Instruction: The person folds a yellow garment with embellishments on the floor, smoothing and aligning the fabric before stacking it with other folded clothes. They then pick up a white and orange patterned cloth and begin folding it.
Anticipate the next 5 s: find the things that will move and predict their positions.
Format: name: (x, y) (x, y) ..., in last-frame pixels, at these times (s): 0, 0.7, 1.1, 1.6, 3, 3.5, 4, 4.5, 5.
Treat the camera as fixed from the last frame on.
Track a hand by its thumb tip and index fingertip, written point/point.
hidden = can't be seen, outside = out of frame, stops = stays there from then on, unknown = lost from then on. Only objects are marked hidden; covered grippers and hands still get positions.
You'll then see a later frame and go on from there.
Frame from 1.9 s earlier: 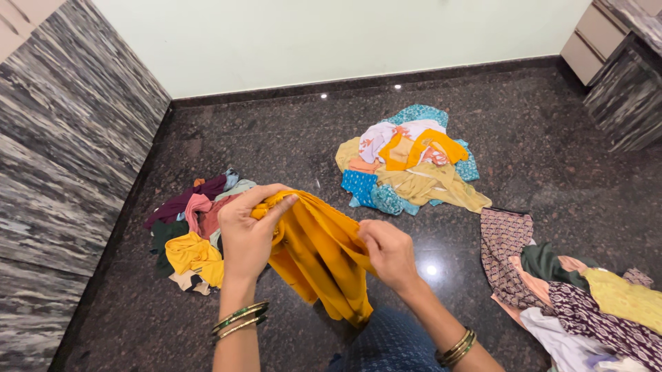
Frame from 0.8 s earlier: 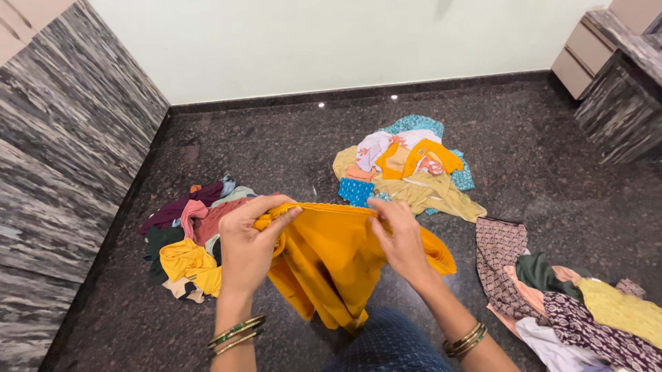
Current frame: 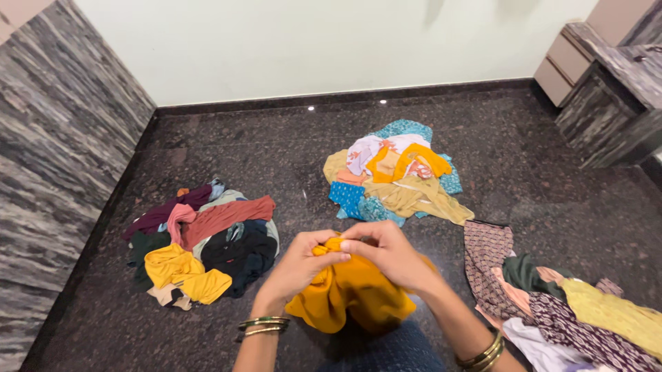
yellow embellished garment: (346, 287) (326, 256) (327, 271) (327, 278) (324, 279) (323, 283) (326, 283) (330, 273) (327, 278)
left hand: (349, 255)/(348, 253) (300, 221)/(297, 210) (302, 247)/(300, 234) (291, 256)/(287, 247) (292, 259)/(290, 249) (295, 260)/(292, 251) (294, 259)/(291, 251) (296, 257)/(293, 247) (295, 254)/(292, 244)
right hand: (345, 249)/(341, 245) (384, 250)/(381, 237) (368, 261)/(372, 259) (411, 262)/(411, 255) (409, 266)/(403, 256) (411, 267)/(403, 255) (409, 268)/(410, 261) (409, 260)/(405, 251) (413, 267)/(406, 260)

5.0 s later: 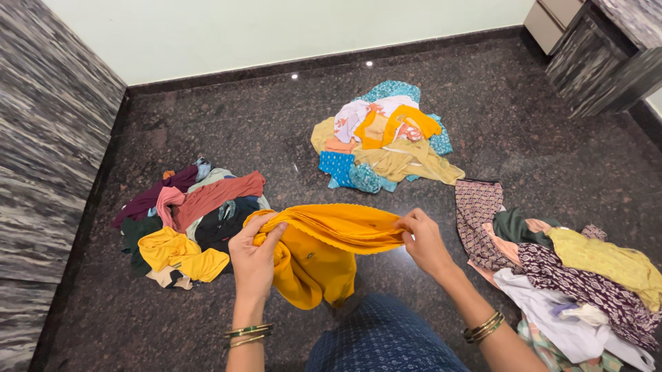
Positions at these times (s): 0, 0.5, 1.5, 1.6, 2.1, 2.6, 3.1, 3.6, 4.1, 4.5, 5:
yellow embellished garment: (319, 248) (320, 245) (323, 250) (329, 242) (323, 173) (312, 130) (321, 127) (385, 127) (358, 199) (364, 197) (367, 207)
left hand: (285, 226)/(281, 217) (285, 225)/(281, 216) (276, 225)/(269, 217) (273, 221)/(267, 215) (215, 79)/(200, 73) outside outside/(216, 1) (268, 66)/(272, 62) (319, 151)/(330, 161) (349, 172)/(347, 157) (368, 172)/(364, 166)
right hand: (404, 232)/(398, 225) (401, 233)/(402, 224) (423, 209)/(426, 205) (431, 203)/(432, 197) (494, 55)/(492, 46) (521, 38)/(491, 38) (512, 28)/(509, 26) outside (371, 178)/(380, 172) (374, 176)/(387, 172) (377, 171)/(397, 173)

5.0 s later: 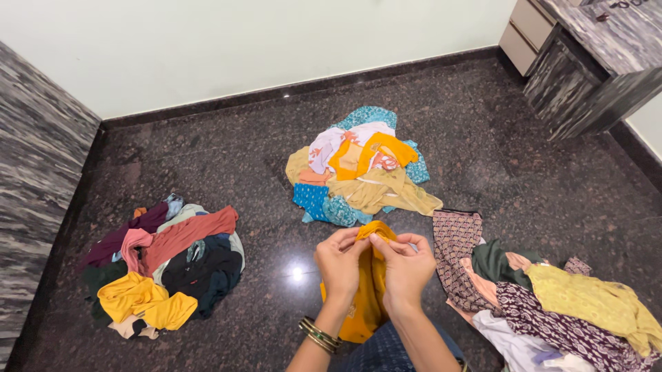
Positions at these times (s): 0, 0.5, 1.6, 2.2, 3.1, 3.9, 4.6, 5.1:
yellow embellished garment: (367, 279) (360, 281) (357, 271) (356, 272) (354, 270) (351, 269) (367, 188) (348, 179)
left hand: (366, 237)/(361, 230) (365, 238)/(360, 220) (324, 224)/(319, 210) (317, 225)/(312, 212) (310, 228)/(304, 214) (295, 229)/(287, 214) (191, 72)/(181, 50) (147, 39)/(134, 9)
right hand: (376, 238)/(398, 238) (380, 241)/(381, 234) (380, 264)/(395, 263) (385, 267)/(387, 249) (390, 256)/(388, 249) (407, 251)/(409, 240) outside (558, 42)/(539, 51)

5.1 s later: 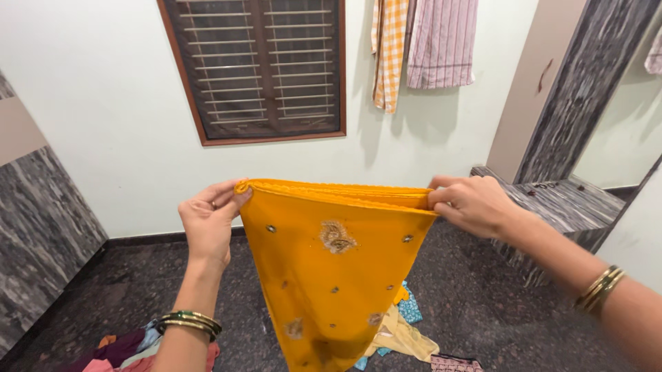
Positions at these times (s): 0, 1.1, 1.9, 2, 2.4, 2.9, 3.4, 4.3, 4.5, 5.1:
yellow embellished garment: (331, 269) (344, 279) (323, 244) (328, 290) (347, 365) (344, 318) (335, 317) (303, 334) (297, 339) (279, 290)
left hand: (247, 193)/(245, 182) (257, 209)/(257, 197) (236, 246)/(264, 235) (242, 297)/(274, 287) (280, 341)/(292, 323) (271, 280)/(277, 279) (259, 266)/(267, 269) (231, 318)/(242, 319) (223, 319)/(227, 318) (232, 288)/(232, 278)
right hand: (439, 206)/(434, 210) (422, 202)/(417, 191) (416, 232)/(393, 237) (413, 270)/(382, 279) (422, 286)/(408, 284) (412, 247)/(404, 255) (394, 247)/(391, 252) (365, 281)/(358, 283) (359, 280)/(358, 273) (318, 250)/(314, 247)

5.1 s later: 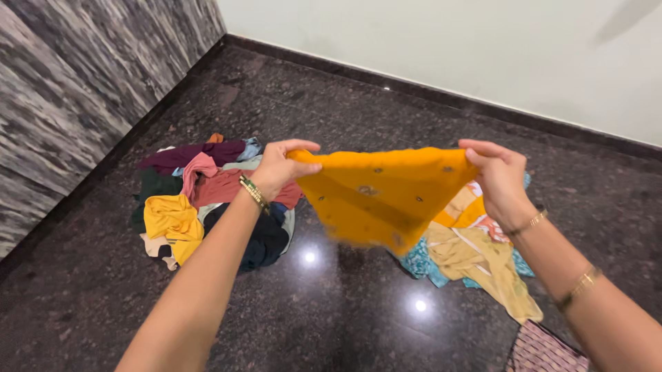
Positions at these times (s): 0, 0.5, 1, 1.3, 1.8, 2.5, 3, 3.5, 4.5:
yellow embellished garment: (381, 194) (344, 247) (308, 283) (296, 300) (291, 306) stops
left hand: (314, 166)/(317, 149) (299, 278)/(301, 275) (233, 304)/(229, 301) (265, 326)/(257, 311) (309, 324)/(298, 321) (294, 281)/(296, 278) (283, 278)/(294, 271) (297, 270)/(301, 264) (329, 317)/(315, 296)
right hand: (470, 154)/(463, 147) (382, 292)/(377, 288) (279, 368)/(273, 369) (337, 297)/(333, 291) (336, 282)/(347, 270) (324, 270)/(322, 263) (325, 235)/(328, 229) (301, 273)/(297, 273) (332, 256)/(333, 235)

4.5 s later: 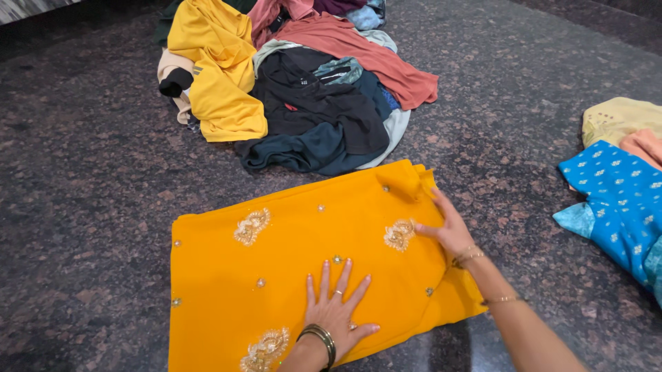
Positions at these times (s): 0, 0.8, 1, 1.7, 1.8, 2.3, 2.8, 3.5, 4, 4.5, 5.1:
yellow embellished garment: (316, 263) (320, 249) (318, 255) (317, 270) (317, 272) (312, 276) (319, 278) (272, 296) (274, 295) (262, 300) (272, 298)
left hand: (381, 326)/(370, 272) (370, 303)/(372, 265) (366, 321)/(373, 281) (358, 361)/(357, 291) (372, 341)/(366, 281) (357, 329)/(354, 284) (342, 338)/(337, 296) (259, 284)/(265, 284) (299, 318)/(283, 274) (295, 328)/(283, 299) (207, 333)/(192, 326)
right hand: (420, 224)/(435, 189) (444, 244)/(457, 220) (444, 251)/(464, 229) (439, 233)/(432, 205) (438, 232)/(445, 204) (445, 252)/(470, 240) (456, 258)/(451, 256) (293, 329)/(289, 287) (323, 268)/(325, 260) (313, 283)/(320, 253) (273, 338)/(268, 297)

